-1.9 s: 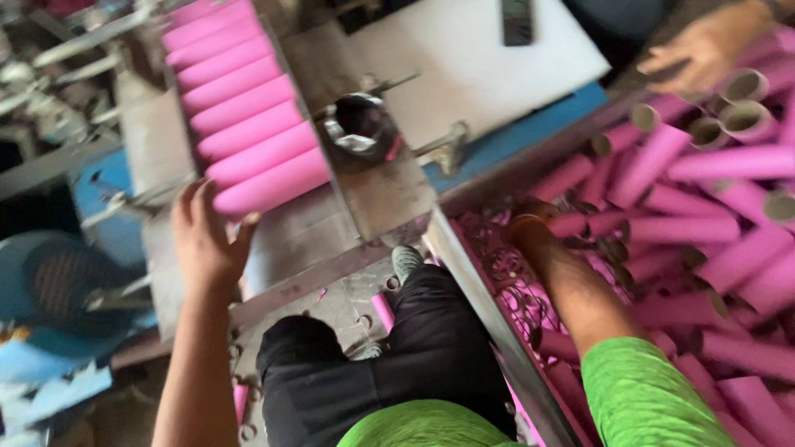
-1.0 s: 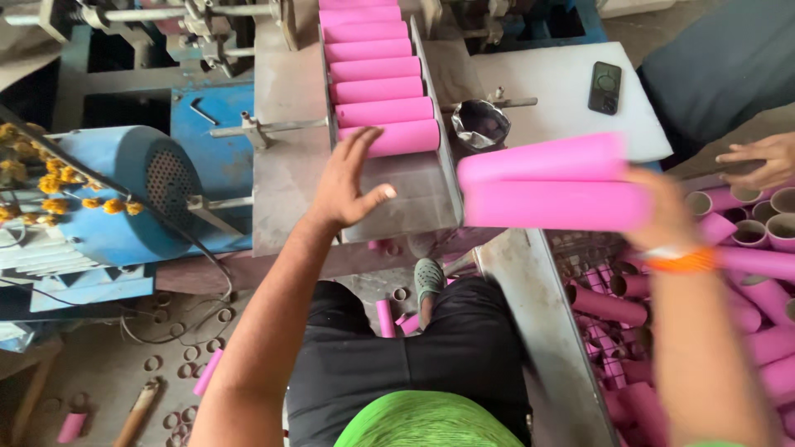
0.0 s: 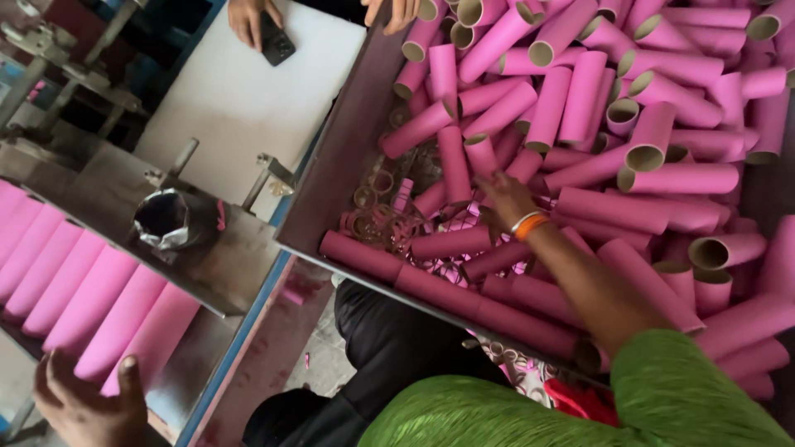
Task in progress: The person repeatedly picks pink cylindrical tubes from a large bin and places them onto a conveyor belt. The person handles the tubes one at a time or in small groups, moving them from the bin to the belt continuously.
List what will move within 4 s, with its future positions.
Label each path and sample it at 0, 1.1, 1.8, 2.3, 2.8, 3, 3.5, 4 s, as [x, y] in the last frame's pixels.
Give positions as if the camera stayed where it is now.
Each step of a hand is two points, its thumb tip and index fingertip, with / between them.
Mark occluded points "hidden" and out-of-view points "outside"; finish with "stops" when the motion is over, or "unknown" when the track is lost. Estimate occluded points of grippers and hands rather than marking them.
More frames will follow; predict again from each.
pair of pink cardboard tubes: [137, 329] [121, 318] [87, 314] stops
pair of pink cardboard tubes: hidden [417, 170] [185, 320] [141, 374] [128, 333] [133, 324] [166, 308] [98, 291]
pair of pink cardboard tubes: hidden hidden hidden hidden hidden [482, 235] [442, 162] [194, 319]
left hand: [138, 356]/[64, 355] [148, 356]/[94, 348] [206, 370]/[131, 330] [144, 353]/[74, 356] [110, 374]/[57, 382] [118, 367]/[71, 371] [159, 351]/[102, 347] [208, 375]/[127, 340]
right hand: [482, 216]/[478, 177] [464, 160]/[454, 136] [325, 239]/[311, 233] [497, 202]/[496, 179] [538, 194]/[528, 180] [513, 205]/[506, 189] [481, 141]/[482, 118] [190, 293]/[176, 278]

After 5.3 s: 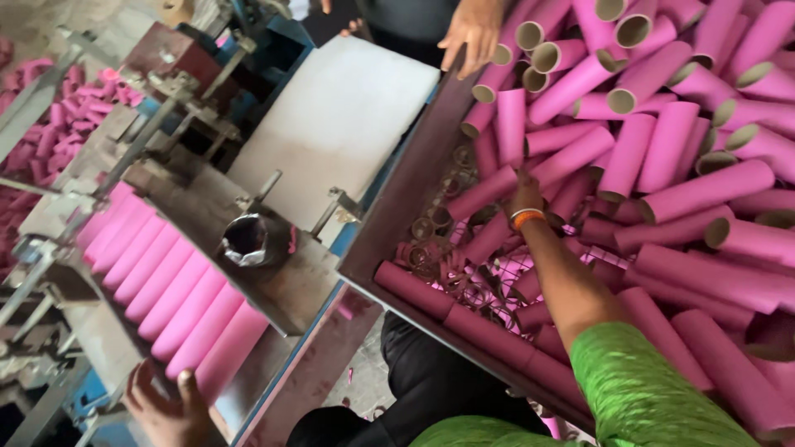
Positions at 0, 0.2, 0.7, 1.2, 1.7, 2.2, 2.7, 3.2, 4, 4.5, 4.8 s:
pair of pink cardboard tubes: [216, 340] [208, 331] [207, 323] [175, 316] [175, 316] [175, 316] [175, 316] [175, 316] [175, 316] [175, 316] hidden
pair of pink cardboard tubes: hidden hidden [508, 178] [285, 321] [251, 344] [212, 361] [218, 357] [207, 329] [126, 312] stops
pair of pink cardboard tubes: hidden hidden hidden hidden hidden hidden [464, 216] [466, 199] [289, 285] [232, 358] [237, 350]
left hand: [192, 368]/[149, 368] [200, 369]/[154, 360] [200, 364]/[158, 358] outside [250, 400]/[210, 363] [193, 394]/[140, 379] [210, 385]/[148, 372] [217, 373]/[155, 365] [185, 416]/[143, 393] [252, 404]/[179, 365] [255, 398]/[191, 346]
right hand: [502, 195]/[515, 167] [512, 197]/[526, 196] [541, 151]/[544, 152] [273, 297]/[257, 283] [262, 319]/[265, 311] [506, 234]/[510, 212] [456, 237]/[470, 215] [452, 230]/[467, 220] [312, 252]/[285, 227] [252, 318]/[223, 316] [377, 252]/[371, 234]

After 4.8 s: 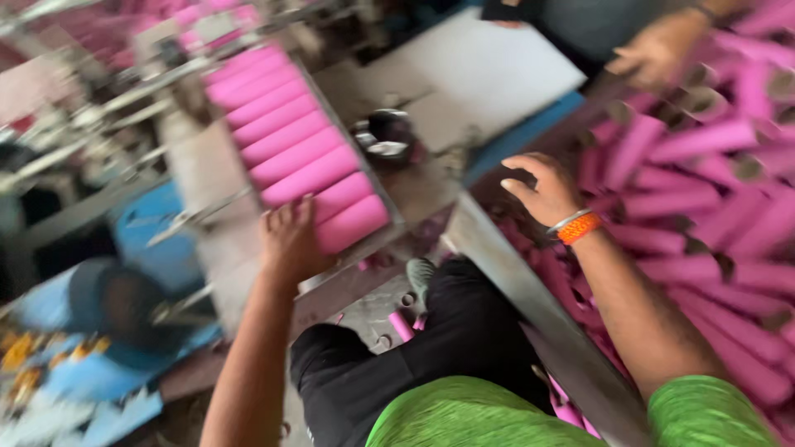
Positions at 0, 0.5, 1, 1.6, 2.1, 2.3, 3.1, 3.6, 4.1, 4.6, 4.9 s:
pair of pink cardboard tubes: [342, 214] [309, 226] [318, 206] [316, 196] [295, 165] stops
pair of pink cardboard tubes: hidden hidden [625, 230] [642, 163] [420, 192] [394, 198] [316, 196] [289, 210] [296, 189] [283, 201] [263, 189]
pink cardboard tube: hidden hidden hidden hidden hidden hidden hidden hidden hidden [546, 143] [336, 214]
pink cardboard tube: hidden hidden hidden hidden hidden hidden hidden hidden hidden [566, 191] [366, 251]
left hand: [340, 262]/[306, 191] [324, 240]/[284, 192] [305, 236]/[269, 205] [322, 241]/[283, 208] [322, 249]/[314, 248] [321, 243]/[297, 223] [323, 236]/[291, 188] [275, 218]/[240, 195] [292, 221]/[260, 197] [309, 233]/[270, 199] [337, 250]/[317, 208]
right hand: [506, 182]/[509, 164] [668, 250]/[685, 230] [653, 231]/[662, 217] [679, 155]/[704, 129] [462, 154]/[460, 126] [436, 163]/[433, 140] [593, 234]/[597, 226] [681, 236]/[692, 217] [619, 254]/[618, 250] [630, 151]/[618, 138] [390, 207]/[379, 198]

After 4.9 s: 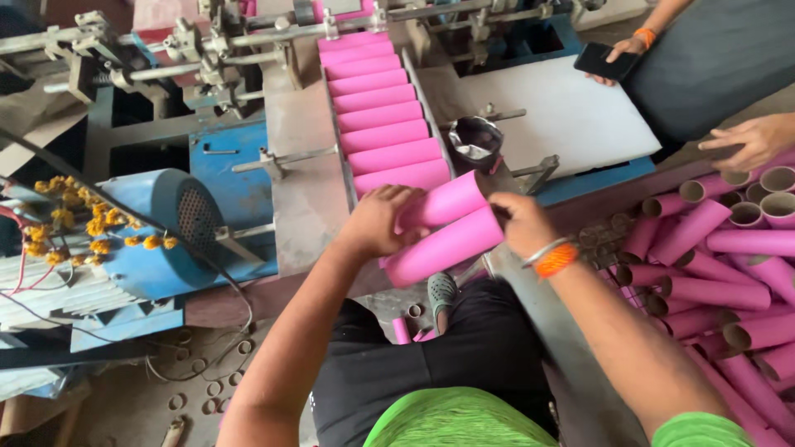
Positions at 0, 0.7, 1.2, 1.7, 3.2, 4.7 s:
pink cardboard tube: [435, 202] [403, 184] [397, 173] [401, 173] [399, 133] hidden
pink cardboard tube: [445, 246] [496, 110] [494, 127] [414, 206] [400, 176] [400, 142]
left hand: [423, 235]/[421, 190] [412, 213]/[399, 166] [416, 199]/[393, 155] [404, 227]/[399, 188] [379, 190]/[358, 159] [391, 191]/[371, 157]
right hand: [484, 214]/[476, 203] [526, 55]/[515, 52] [563, 95]/[540, 76] [556, 189]/[554, 180] [586, 310]/[558, 297] [668, 349]/[676, 338]

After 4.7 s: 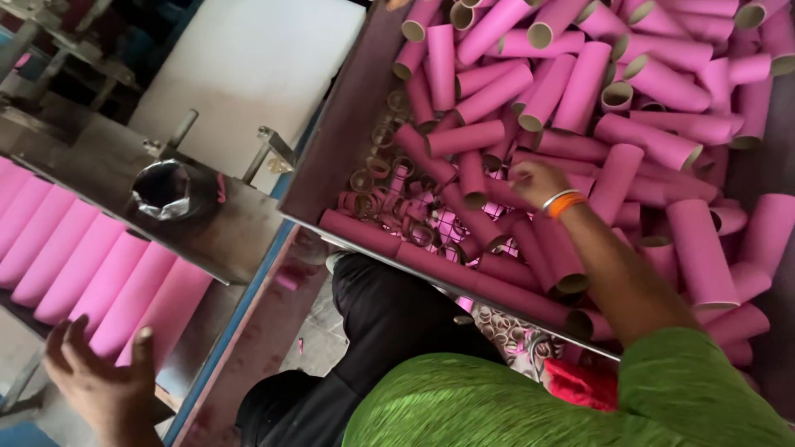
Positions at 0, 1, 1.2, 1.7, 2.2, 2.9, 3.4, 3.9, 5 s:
pair of pink cardboard tubes: [149, 308] [136, 285] [142, 285] [112, 267] [90, 292] [47, 262] stops
pair of pink cardboard tubes: hidden [460, 239] [464, 240] [475, 227] [360, 116] [178, 281] [118, 303] [112, 309] [98, 282]
pair of pink cardboard tubes: hidden hidden hidden hidden hidden hidden [554, 185] [549, 175] [442, 114]
left hand: [152, 327]/[91, 327] [154, 326]/[103, 327] [158, 325]/[106, 326] [158, 323]/[102, 318] [134, 342]/[73, 332] [194, 334]/[122, 294] [119, 337]/[57, 343] [122, 338]/[70, 339] [128, 335]/[62, 333]
right hand: [512, 184]/[511, 168] [487, 262]/[481, 246] [487, 269]/[467, 250] [488, 198]/[483, 210] [403, 117]/[396, 94] [383, 180]/[374, 168] [526, 200]/[535, 177] [554, 189]/[587, 163] [478, 92]/[476, 72]

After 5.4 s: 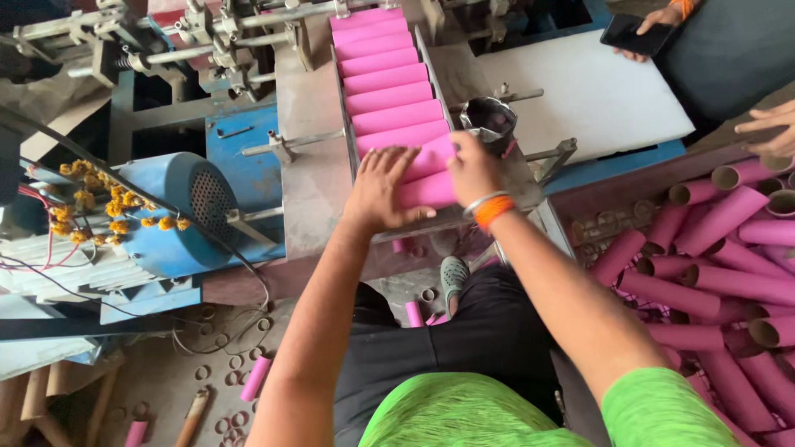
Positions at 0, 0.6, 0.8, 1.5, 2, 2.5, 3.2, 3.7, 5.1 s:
pair of pink cardboard tubes: [420, 174] [420, 166] [425, 159] [412, 140] [431, 133] [415, 126] [413, 100] stops
pair of pink cardboard tubes: hidden hidden hidden hidden hidden [715, 277] [435, 172] [412, 157] [419, 125]
left hand: [433, 214]/[413, 146] [413, 193]/[403, 138] [410, 168]/[384, 133] [400, 168]/[376, 139] [412, 180]/[396, 147] [420, 175]/[393, 138] [426, 206]/[420, 164] [393, 144]/[372, 115] [412, 155]/[397, 137]
right hand: [449, 155]/[450, 134] [666, 296]/[679, 294] [669, 301]/[712, 285] [653, 259]/[658, 240] [613, 257]/[627, 233] [760, 268]/[759, 254] [560, 167]/[564, 162] [699, 335]/[704, 319] [605, 324]/[575, 303]

